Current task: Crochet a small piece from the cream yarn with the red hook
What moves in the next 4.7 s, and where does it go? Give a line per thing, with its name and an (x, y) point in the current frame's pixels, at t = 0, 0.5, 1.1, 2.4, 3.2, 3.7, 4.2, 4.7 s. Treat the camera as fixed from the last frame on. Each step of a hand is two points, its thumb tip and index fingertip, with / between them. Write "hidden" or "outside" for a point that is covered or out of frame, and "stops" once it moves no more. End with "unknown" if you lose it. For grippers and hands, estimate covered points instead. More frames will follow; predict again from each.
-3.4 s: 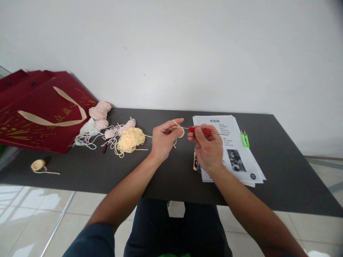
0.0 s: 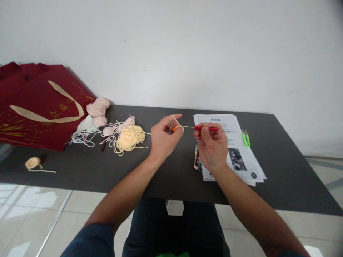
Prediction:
red crochet hook: (206, 128) (203, 129) (210, 128) (202, 136) (214, 129) (204, 127) (202, 128) (199, 144)
orange stitch marker: (175, 129) (175, 129) (174, 128) (172, 122) (177, 127) (177, 128) (176, 126) hidden
left hand: (183, 128)/(182, 116) (184, 128)/(183, 116) (183, 128)/(182, 117) (182, 124)/(180, 112) (184, 131)/(186, 118) (187, 130)/(187, 123) (187, 128)/(184, 116) (184, 124)/(181, 113)
right hand: (202, 126)/(205, 127) (201, 126)/(203, 127) (205, 126)/(208, 127) (194, 135)/(196, 131) (206, 127)/(210, 127) (202, 125)/(203, 125) (199, 125)/(200, 126) (188, 142)/(189, 135)

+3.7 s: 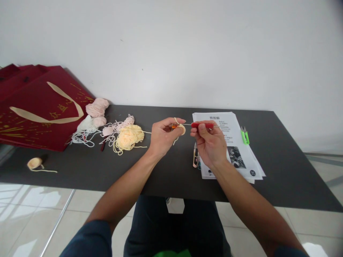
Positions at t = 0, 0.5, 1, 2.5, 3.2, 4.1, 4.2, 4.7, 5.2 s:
red crochet hook: (202, 125) (200, 126) (196, 142) (201, 124) (198, 126) (207, 128) (207, 129) (206, 131) (199, 140)
small cream crochet piece: (182, 129) (181, 129) (179, 126) (180, 128) (181, 129) (178, 128) (178, 128) (177, 128) (176, 124)
left hand: (185, 128)/(185, 122) (185, 127)/(182, 115) (181, 122)/(178, 111) (186, 129)/(185, 123) (184, 128)/(184, 116) (180, 127)/(180, 114) (179, 127)/(179, 114) (178, 126)/(178, 115) (180, 122)/(173, 113)
right hand: (200, 123)/(200, 123) (197, 123)/(198, 124) (185, 141)/(186, 133) (200, 123)/(200, 123) (197, 125)/(197, 125) (203, 126)/(205, 127) (202, 127)/(205, 127) (200, 130)/(203, 129) (190, 138)/(190, 135)

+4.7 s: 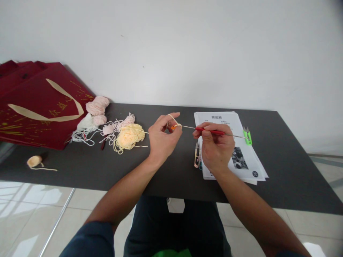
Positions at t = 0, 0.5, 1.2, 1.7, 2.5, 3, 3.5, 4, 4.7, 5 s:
red crochet hook: (210, 131) (202, 140) (209, 129) (212, 129) (204, 125) (202, 131) (200, 130) (210, 126) (213, 128) (210, 126)
orange stitch marker: (173, 128) (174, 127) (176, 125) (176, 124) (176, 125) (176, 122) (173, 119) (172, 120) hidden hidden
left hand: (180, 126)/(180, 114) (182, 121)/(175, 112) (187, 127)/(182, 113) (181, 129)/(184, 116) (187, 126)/(186, 120) (186, 124)/(182, 113) (180, 122)/(179, 111) (182, 124)/(181, 110) (179, 130)/(186, 121) (180, 130)/(186, 123)
right hand: (203, 130)/(206, 129) (193, 138)/(192, 135) (201, 129)/(204, 127) (204, 128)/(208, 128) (201, 122)/(202, 123) (196, 129)/(197, 124) (194, 130)/(194, 125) (204, 125)/(206, 124) (208, 128)/(211, 127) (208, 125)/(209, 125)

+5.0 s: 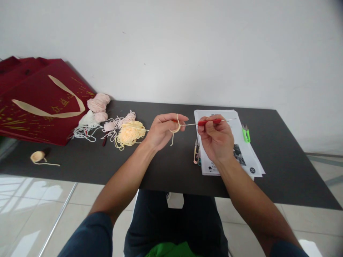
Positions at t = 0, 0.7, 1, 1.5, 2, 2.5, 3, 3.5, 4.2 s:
red crochet hook: (210, 122) (199, 123) stops
small cream crochet piece: (176, 128) (183, 125) (183, 125) (183, 125) (183, 125) (182, 125) (183, 125) (186, 126) (188, 128)
left hand: (180, 126)/(186, 119) (185, 124)/(184, 107) (186, 126)/(185, 109) (185, 125)/(185, 109) (187, 125)/(185, 110) (185, 125)/(184, 109) (186, 124)/(183, 110) (191, 127)/(185, 111) (191, 127)/(187, 114)
right hand: (207, 121)/(208, 121) (198, 121)/(198, 121) (198, 120)/(198, 121) (199, 120)/(199, 121) (202, 119)/(201, 121) (202, 119)/(202, 121) (200, 120)/(201, 122) (195, 124)/(200, 122) (194, 123)/(199, 122)

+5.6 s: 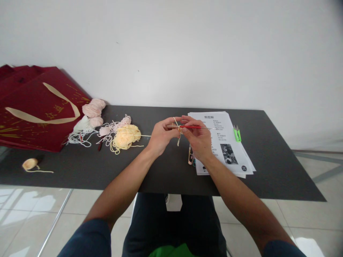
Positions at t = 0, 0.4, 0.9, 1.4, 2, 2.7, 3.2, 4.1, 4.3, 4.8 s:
orange stitch marker: hidden hidden (180, 129) (179, 129) (179, 131) (183, 134) (183, 134) (181, 132) (182, 132) (178, 139)
left hand: (182, 133)/(183, 120) (183, 130)/(180, 117) (183, 132)/(182, 117) (183, 132)/(183, 119) (184, 134)/(183, 122) (180, 131)/(180, 119) (182, 131)/(179, 119) (183, 134)/(181, 117) (183, 135)/(180, 117) (175, 134)/(181, 122)

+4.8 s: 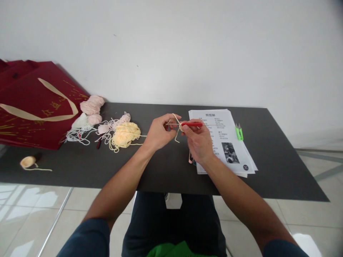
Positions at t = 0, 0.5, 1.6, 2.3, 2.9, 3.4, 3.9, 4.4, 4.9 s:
red crochet hook: (192, 124) (191, 124) (201, 123) (203, 126) (193, 136) (189, 136) (189, 136) (196, 125) (200, 128)
small cream crochet piece: (182, 128) (181, 126) (176, 126) (176, 125) (174, 122) (174, 120) (174, 121) (175, 122) (175, 127)
orange stitch marker: (178, 137) (174, 144) stops
left hand: (176, 132)/(182, 119) (185, 128)/(181, 114) (178, 126)/(176, 113) (177, 125)/(174, 114) (175, 120)/(169, 113) (175, 120)/(170, 108) (174, 119)/(167, 107) (176, 121)/(171, 107) (176, 124)/(173, 108)
right hand: (183, 125)/(190, 123) (185, 124)/(189, 124) (192, 126)/(199, 123) (191, 127)/(199, 125) (185, 135)/(182, 131) (182, 135)/(180, 128) (183, 135)/(180, 128) (190, 125)/(191, 121) (193, 127)/(196, 127)

